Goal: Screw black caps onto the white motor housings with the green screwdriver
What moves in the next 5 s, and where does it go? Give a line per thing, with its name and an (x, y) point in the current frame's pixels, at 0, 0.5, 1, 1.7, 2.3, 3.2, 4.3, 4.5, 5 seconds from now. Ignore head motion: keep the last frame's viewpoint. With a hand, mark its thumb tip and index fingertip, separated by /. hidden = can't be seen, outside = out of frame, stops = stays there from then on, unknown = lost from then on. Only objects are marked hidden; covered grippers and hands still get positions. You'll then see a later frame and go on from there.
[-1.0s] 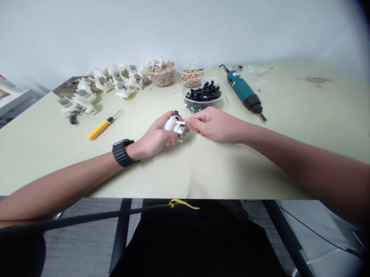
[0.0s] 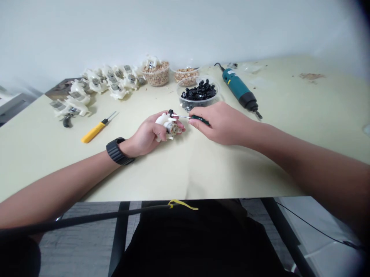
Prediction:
green screwdriver: (195, 118) (194, 120) (187, 122) (195, 120) (194, 117) (192, 117) hidden hidden (197, 117)
white motor housing with black cap: (168, 125) (169, 126) (172, 130) (167, 128) (164, 126) (164, 126) (170, 133) (171, 132) (171, 121)
left hand: (165, 139)/(176, 123) (168, 141)/(175, 122) (172, 147)/(175, 126) (168, 144)/(174, 122) (162, 140)/(170, 121) (162, 139)/(171, 122) (173, 149)/(175, 129) (173, 147)/(173, 127) (180, 125)/(169, 115)
right hand: (191, 121)/(194, 126) (191, 122)/(195, 123) (189, 126)/(196, 133) (188, 126)/(191, 133) (189, 122)/(194, 126) (189, 122)/(192, 122) (181, 125)/(199, 134) (178, 125)/(194, 137) (175, 126)/(178, 118)

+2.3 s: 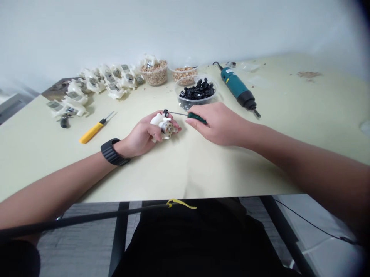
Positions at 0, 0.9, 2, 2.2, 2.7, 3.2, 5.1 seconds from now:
green screwdriver: (193, 116) (191, 117) hidden hidden (196, 116) (204, 108) hidden
white motor housing with black cap: (163, 125) (163, 126) (169, 132) (170, 131) (170, 120) (188, 123) hidden
left hand: (161, 140)/(169, 121) (161, 139)/(170, 122) (172, 148)/(174, 128) (172, 147)/(172, 127) (179, 125)/(168, 115) (178, 123)/(175, 129) unknown
right hand: (188, 121)/(193, 125) (188, 122)/(191, 121) (180, 124)/(198, 133) (177, 125)/(194, 136) (174, 125)/(177, 118) (192, 116)/(187, 114) unknown

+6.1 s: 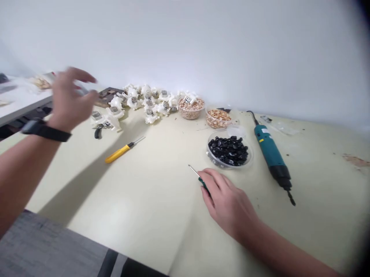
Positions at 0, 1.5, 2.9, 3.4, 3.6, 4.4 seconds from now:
green screwdriver: (202, 182) (211, 183) stops
white motor housing: (134, 102) (183, 164) (184, 161) stops
left hand: (113, 92)/(109, 83) (180, 174)/(186, 156) (182, 171)/(188, 153) stops
right hand: (210, 186)/(199, 175) (215, 142)/(210, 141) (227, 153)/(221, 156) (226, 161)/(216, 159) (227, 154)/(218, 159) (229, 161)/(222, 160)

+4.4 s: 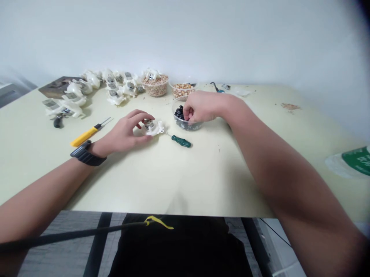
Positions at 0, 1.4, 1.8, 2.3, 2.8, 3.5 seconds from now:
left hand: (153, 136)/(155, 122) (153, 134)/(155, 119) (154, 135)/(155, 120) (154, 135)/(155, 120) (154, 135)/(155, 119) (157, 133)/(151, 108)
right hand: (193, 121)/(188, 123) (196, 107)/(191, 109) (193, 108)/(198, 112) (193, 122)/(189, 123) (193, 122)/(189, 123) (168, 109)/(166, 111)

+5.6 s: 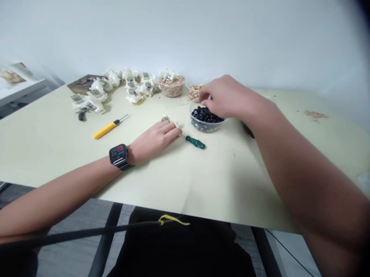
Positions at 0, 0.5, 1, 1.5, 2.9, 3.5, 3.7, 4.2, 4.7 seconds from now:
small black cap: hidden hidden (199, 104) (180, 153) (181, 150) (178, 132) (178, 131) (180, 133) (181, 137)
left hand: (187, 127)/(184, 122) (177, 137)/(177, 138) (174, 136)/(173, 137) (172, 131)/(172, 133) (186, 148)/(182, 140) (181, 133)/(178, 131) (180, 130)/(178, 127) (181, 134)/(181, 133) (183, 141)/(181, 138)
right hand: (203, 109)/(203, 109) (210, 116)/(207, 114) (205, 107)/(204, 107) (186, 152)/(186, 154) (186, 128)/(191, 130) (184, 132)/(190, 133) (180, 137)/(188, 137) (180, 139)/(186, 141) (179, 141)/(186, 141)

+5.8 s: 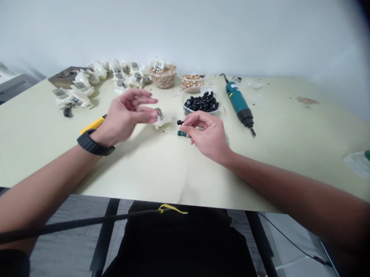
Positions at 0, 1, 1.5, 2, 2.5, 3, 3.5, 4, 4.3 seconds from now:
small black cap: (180, 122) (180, 124) (179, 127) (180, 132) (177, 136) (176, 134) (177, 132) (178, 131) (180, 132)
left hand: (158, 115)/(150, 97) (148, 94)/(162, 108) (180, 124)/(172, 135) (185, 134)/(176, 142) (183, 142)/(172, 148) (184, 140)/(176, 148) (182, 136)/(176, 143) (182, 136)/(173, 141) (182, 138)/(172, 142)
right hand: (178, 126)/(185, 128) (179, 127)/(186, 128) (179, 130)/(186, 121) (179, 134)/(186, 124) (176, 139)/(180, 131) (182, 134)/(181, 139) (181, 131)/(181, 137) (181, 129)/(182, 138) (181, 128)/(187, 141)

